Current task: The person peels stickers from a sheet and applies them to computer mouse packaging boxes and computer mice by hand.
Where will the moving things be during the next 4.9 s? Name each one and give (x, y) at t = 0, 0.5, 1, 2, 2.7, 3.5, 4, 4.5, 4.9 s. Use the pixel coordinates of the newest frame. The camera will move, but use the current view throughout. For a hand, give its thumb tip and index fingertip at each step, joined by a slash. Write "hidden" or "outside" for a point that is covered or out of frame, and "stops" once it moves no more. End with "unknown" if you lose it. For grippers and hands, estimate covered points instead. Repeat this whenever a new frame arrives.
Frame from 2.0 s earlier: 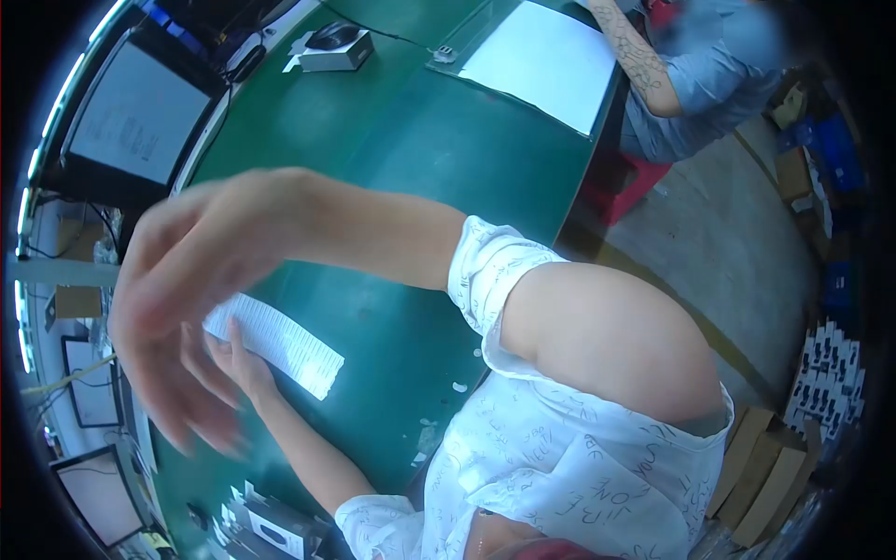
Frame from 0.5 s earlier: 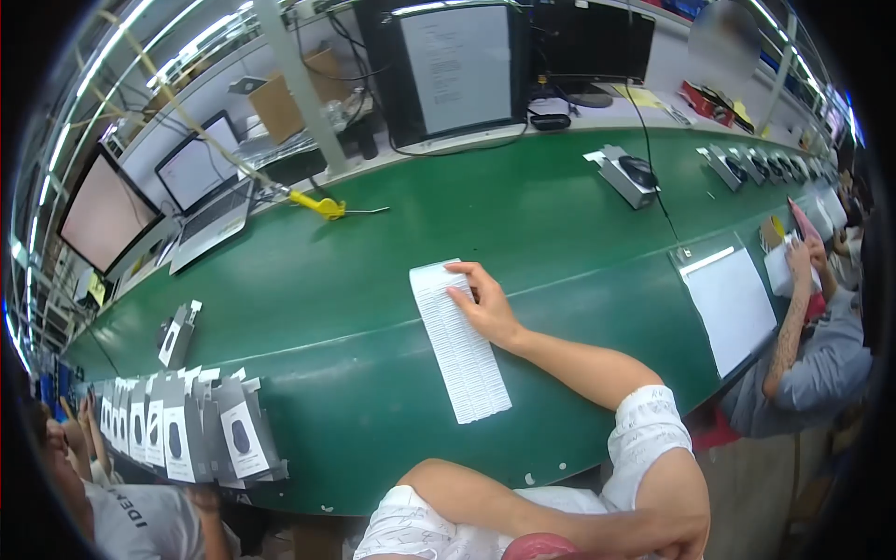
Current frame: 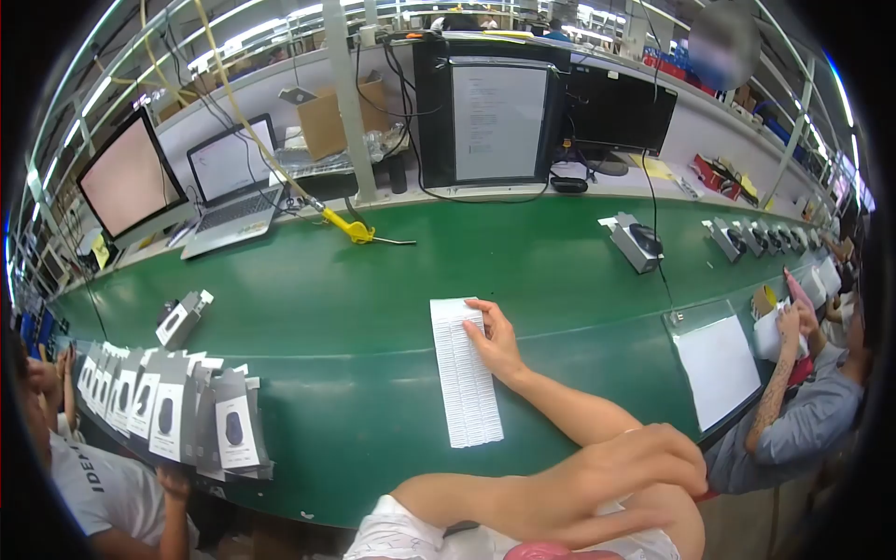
white sticker sheet: (465, 372) (470, 370) (466, 372) (605, 303) (637, 303) (499, 324) (471, 378) stops
left hand: (656, 518)/(694, 484) (336, 530)/(340, 517) outside (398, 499)/(405, 513) outside (474, 308)/(432, 258) (467, 329)/(464, 320) (460, 327)/(461, 319) (460, 327)/(460, 320)
right hand: (465, 322)/(467, 303) (466, 319)/(469, 300) (464, 322)/(466, 302) (646, 339)/(650, 298) (715, 336)/(718, 286) (508, 280)/(494, 252) (480, 317)/(478, 302) (473, 324)/(474, 314) (471, 326)/(472, 318)

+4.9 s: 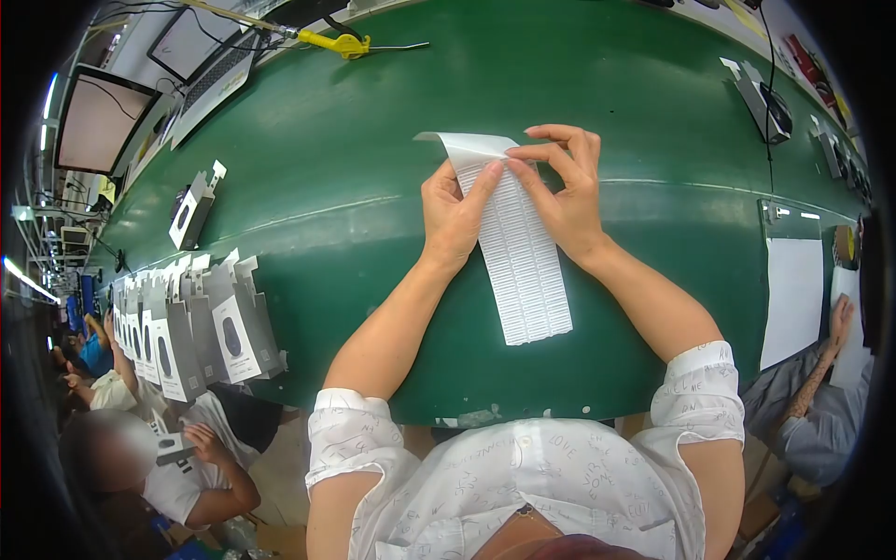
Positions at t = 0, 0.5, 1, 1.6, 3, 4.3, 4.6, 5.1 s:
gray and white mouse box: (192, 211) (192, 211) (192, 211) (196, 213) (394, 72) (476, 117) stops
small barcode sticker: (505, 158) (507, 162) (510, 168) (515, 138) (529, 122) (498, 160) stops
left hand: (497, 166)/(498, 154) (497, 165)/(499, 153) (479, 157)/(491, 154) (235, 180)/(218, 172) (404, 114)/(353, 88) (485, 164)/(465, 109) (485, 165)/(472, 114) (486, 164)/(476, 115)
right hand: (515, 165)/(516, 153) (515, 168)/(521, 162) (511, 171)/(519, 166) (525, 146)/(531, 143) (540, 130)/(540, 126) (512, 156)/(511, 149) stops

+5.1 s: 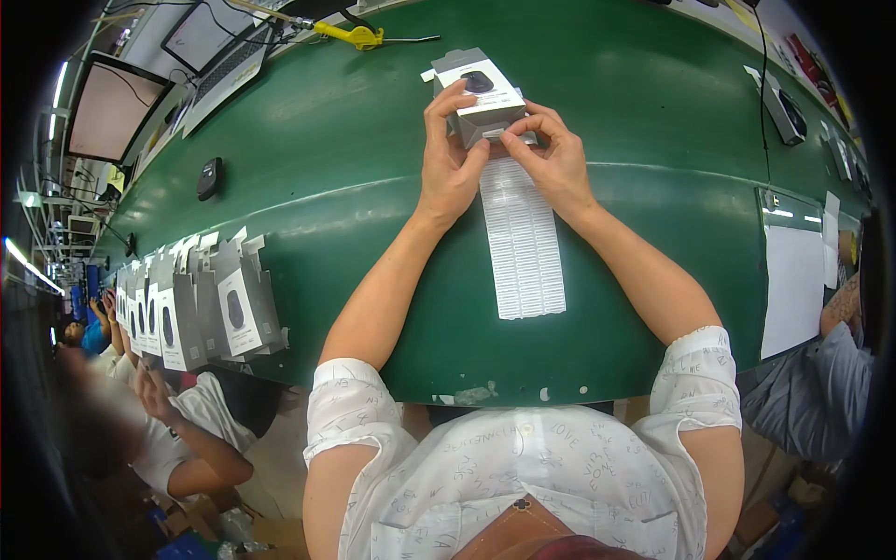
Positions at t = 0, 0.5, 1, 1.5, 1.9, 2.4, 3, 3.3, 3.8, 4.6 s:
gray and white mouse box: (479, 97) (479, 96) (481, 96) (482, 97) (479, 97) (483, 98) (477, 89) (563, 60) (568, 70) (568, 66)
right hand: (505, 137)/(508, 133) (506, 138)/(509, 134) (509, 136)/(515, 134) (510, 136)/(516, 133) (517, 130)/(531, 117) (510, 129)/(527, 103) (493, 149)/(530, 83) (555, 97)/(605, 67) (560, 100)/(594, 65) (560, 104)/(578, 68)

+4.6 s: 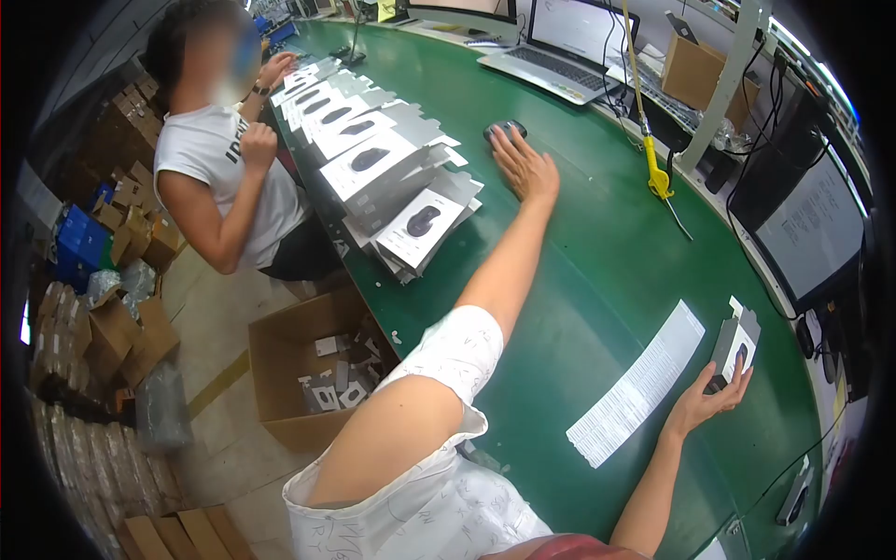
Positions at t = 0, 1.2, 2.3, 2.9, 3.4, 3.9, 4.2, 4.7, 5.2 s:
white sticker sheet: (641, 386) (641, 386) (641, 386) (641, 386) (647, 388) (640, 389) (643, 389) (652, 410) (657, 397)
gray and white mouse box: (735, 349) (754, 388) stops
black computer mouse: (504, 133) (707, 322) (691, 352) (700, 343) (774, 402) (759, 385) (762, 399) stops
left hand: (547, 155)/(508, 127) (695, 337)/(710, 288) (688, 353)/(696, 324) (690, 335)/(692, 305) (682, 343)/(693, 317) (675, 341)/(687, 322) (673, 353)/(685, 329) (672, 345)/(700, 320) (678, 336)/(698, 298)
right hand: (715, 366)/(741, 359) (699, 357)/(712, 342) (697, 352)/(700, 338) (683, 355)/(704, 337) (757, 408)/(779, 397) (755, 388)/(760, 383) (702, 362)/(716, 348) (700, 355)/(722, 340) (708, 357)/(734, 341)

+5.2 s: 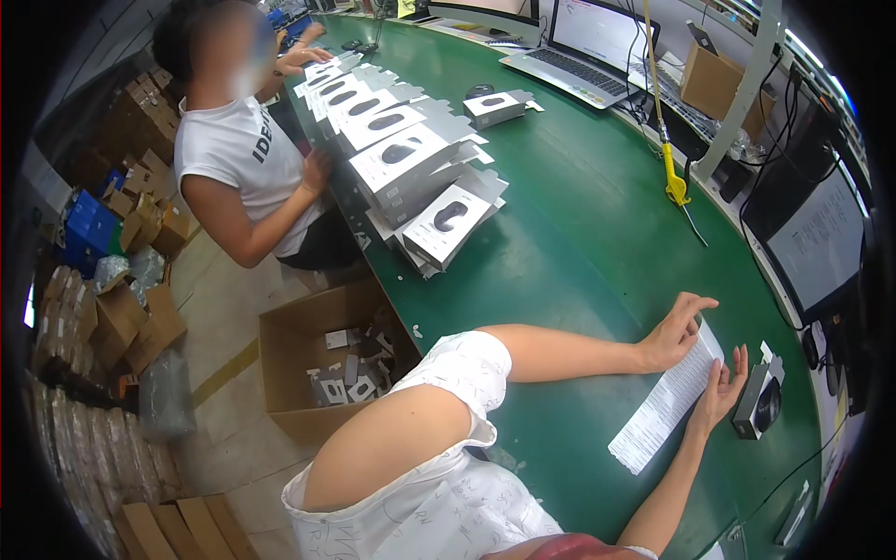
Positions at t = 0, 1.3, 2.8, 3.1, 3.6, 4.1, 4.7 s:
white sticker sheet: (669, 398) (675, 380) (664, 392) (664, 393) (669, 387) (664, 390) (659, 387)
left hand: (691, 339)/(712, 302) (706, 355)/(704, 351) (703, 343)/(703, 345) (704, 345)/(702, 348) (705, 346)/(702, 347) (705, 347)/(702, 349) (686, 285)/(685, 248)
right hand: (718, 361)/(744, 347) (714, 361)/(721, 353) (706, 360)/(711, 358) (707, 361)/(711, 359) (706, 360)/(713, 359) (705, 357)/(712, 358) (698, 360)/(703, 361)

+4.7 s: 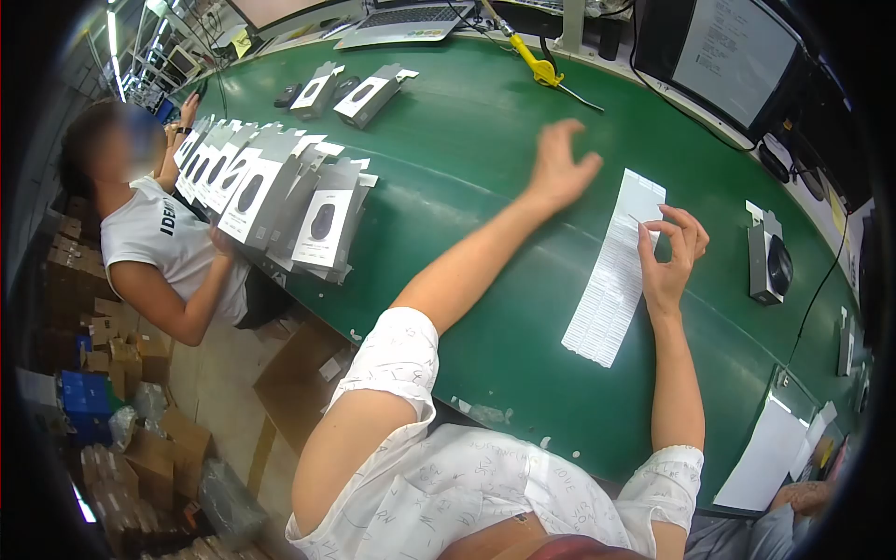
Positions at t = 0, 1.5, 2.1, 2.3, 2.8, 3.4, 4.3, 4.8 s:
gray and white mouse box: (370, 95) (631, 151) (647, 182) (653, 188) stops
left hand: (594, 160)/(575, 125) (608, 187)/(584, 123) (613, 210)/(622, 164) (612, 215)/(629, 172) (616, 223)/(637, 181) (615, 219)/(634, 185) (614, 218)/(632, 189) unknown

